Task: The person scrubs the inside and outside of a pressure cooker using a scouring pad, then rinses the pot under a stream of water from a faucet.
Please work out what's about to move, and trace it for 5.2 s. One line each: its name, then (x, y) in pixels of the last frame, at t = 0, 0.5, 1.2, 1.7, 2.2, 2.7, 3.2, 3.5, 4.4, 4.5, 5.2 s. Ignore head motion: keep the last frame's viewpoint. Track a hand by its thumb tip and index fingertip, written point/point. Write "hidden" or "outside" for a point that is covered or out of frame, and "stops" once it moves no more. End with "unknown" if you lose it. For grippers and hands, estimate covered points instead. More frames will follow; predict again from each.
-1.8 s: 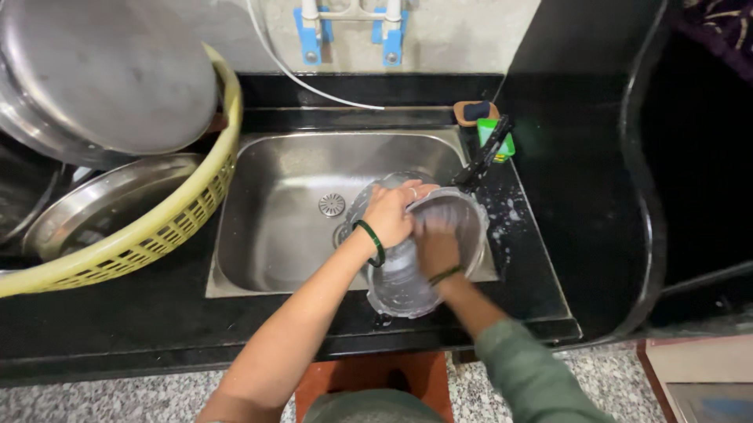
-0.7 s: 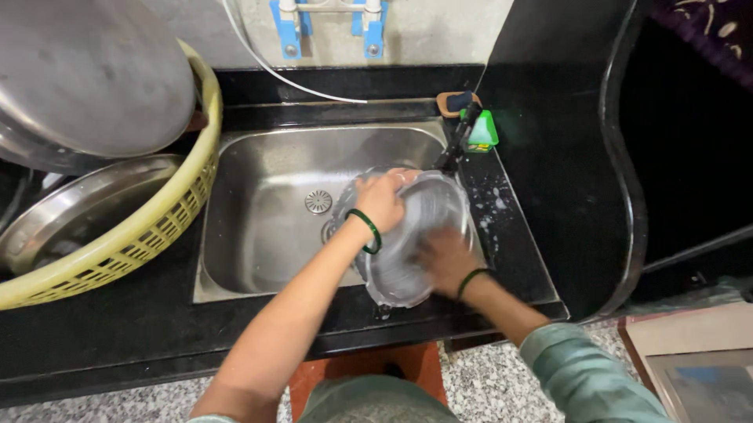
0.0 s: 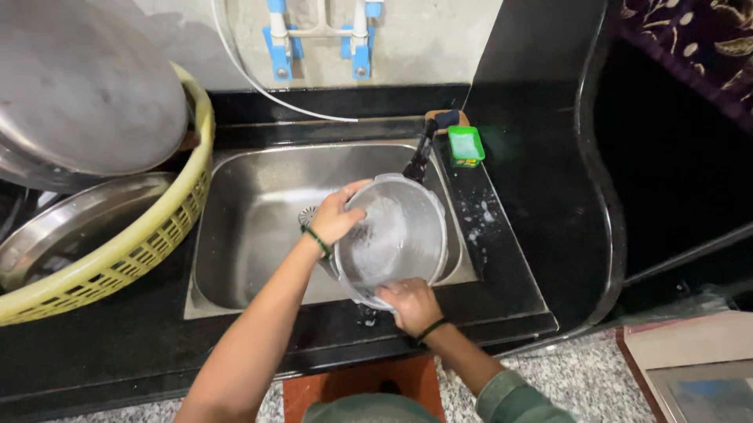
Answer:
metal pressure cooker with black handle: (388, 241) (398, 230) (353, 190) (397, 229) (399, 248) (418, 255) (404, 242) (415, 244) (413, 250) (414, 248) (399, 244)
grey scouring pad: (395, 272) (379, 278) (405, 226) (420, 197) (412, 209) hidden hidden hidden (414, 232) (389, 261) (366, 251)
left hand: (361, 214)/(368, 188) (347, 235)/(339, 198) (292, 227)/(315, 231) (349, 269)/(346, 272) (353, 287)/(352, 287) (366, 298)/(357, 291) (373, 296)/(352, 286) (376, 299)/(355, 289) (377, 311)/(354, 288) (380, 312)/(356, 289) (373, 314)/(350, 294)
right hand: (396, 306)/(378, 294) (376, 280)/(382, 266) (421, 145)/(393, 149) (436, 167)/(428, 166) (429, 176)/(417, 182) (428, 202)/(405, 194) (414, 238)/(415, 213) (362, 285)/(368, 261) (402, 241)/(415, 230) (387, 255)/(399, 242) (354, 263)/(356, 243)

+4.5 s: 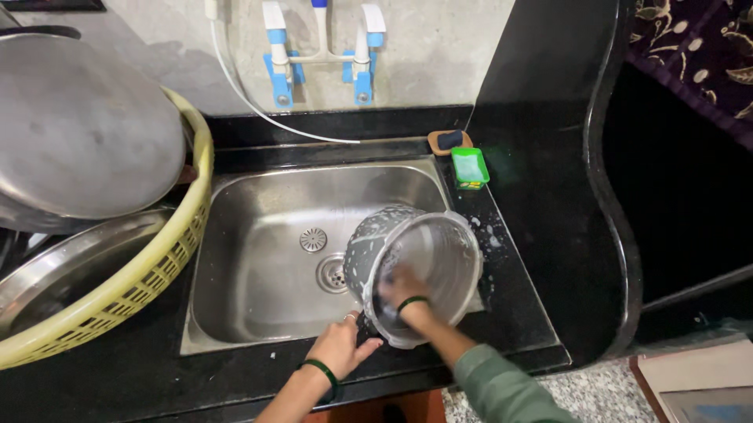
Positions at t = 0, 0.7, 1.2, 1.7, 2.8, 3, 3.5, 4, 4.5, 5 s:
metal pressure cooker with black handle: (414, 273) (398, 267) (392, 277) (399, 268) (404, 271) (399, 271) (401, 273) (392, 268) (398, 270) (405, 262)
grey scouring pad: (388, 282) (365, 276) hidden hidden (390, 259) (367, 285) (389, 233) (406, 253) (424, 274) (414, 310)
left hand: (380, 341)/(355, 317) (373, 342)/(348, 320) (373, 349)/(346, 328) (376, 341)/(350, 327) (382, 350)/(355, 334) (380, 349)/(352, 328) (378, 351)/(352, 332) (376, 343)/(351, 327) (378, 342)/(352, 327) (374, 325)/(350, 311)
right hand: (386, 276)/(399, 262) (352, 289)/(354, 268) (410, 216)/(416, 195) (375, 303)/(369, 288) (382, 280)/(382, 264) (374, 290)/(370, 276) (385, 248)/(382, 245) (381, 311)/(379, 300) (408, 312)/(404, 291) (412, 307)/(406, 298)

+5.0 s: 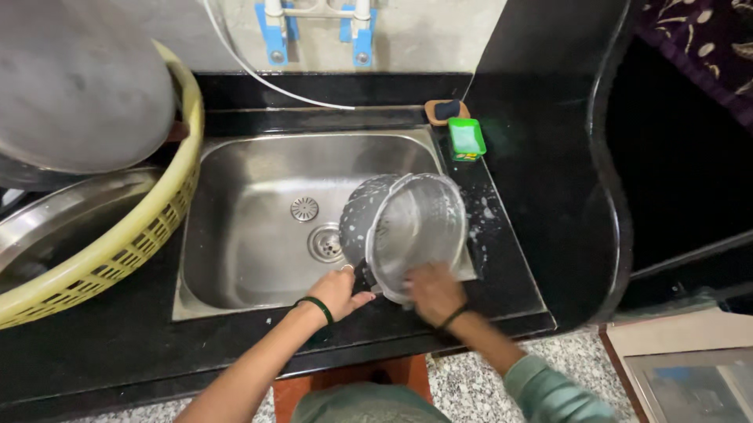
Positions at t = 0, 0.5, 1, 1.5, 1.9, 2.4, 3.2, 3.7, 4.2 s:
metal pressure cooker with black handle: (404, 235) (387, 231) (366, 233) (370, 239) (366, 272) (387, 255) (391, 262) (386, 262) (372, 252)
grey scouring pad: (411, 282) hidden hidden hidden (404, 241) (363, 297) hidden hidden (405, 235)
left hand: (371, 295)/(347, 281) (331, 202)/(351, 243) (404, 172)/(376, 150) (411, 147)/(405, 138) (398, 195)/(387, 201) (412, 206)/(416, 201) (413, 218)/(423, 206) (408, 219)/(421, 205) (404, 190)/(400, 199)
right hand: (409, 280)/(403, 270) (379, 271)/(382, 253) (372, 230)/(380, 217) (394, 207)/(393, 191) (405, 212)/(397, 206) (380, 274)/(378, 266) (353, 250)/(345, 231) (359, 231)/(366, 210) (400, 233)/(390, 227)

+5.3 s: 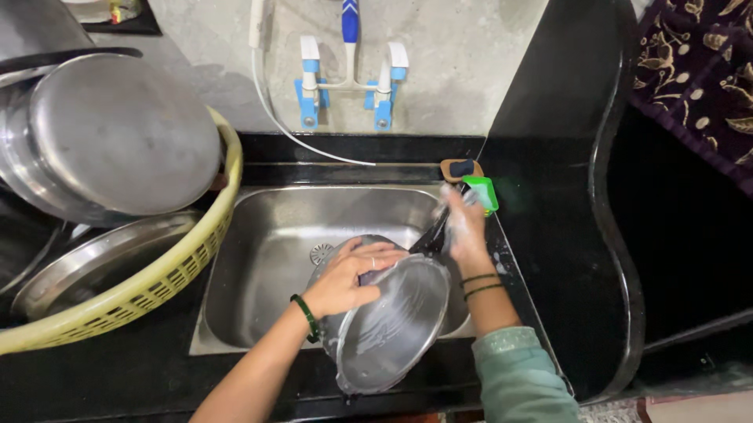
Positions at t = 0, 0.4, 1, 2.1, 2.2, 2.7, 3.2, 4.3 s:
metal pressure cooker with black handle: (382, 315) (373, 315) (371, 306) (373, 305) (380, 307) (380, 302) (365, 285) (358, 300)
grey scouring pad: (468, 200) (442, 214) (427, 257) hidden hidden hidden hidden (421, 221)
left hand: (377, 295)/(403, 259) (374, 289)/(396, 254) (372, 278)/(390, 242) (385, 263)/(395, 243) (390, 265)/(399, 247) (391, 263)/(400, 245) (361, 256)/(375, 237) (319, 262)/(318, 278)
right hand: (445, 194)/(451, 198) (423, 216)/(451, 202) (419, 259)/(431, 236) (395, 257)/(403, 240) (379, 263)/(389, 245) (341, 300)/(336, 295) (352, 300)/(357, 277) (414, 215)/(413, 212)

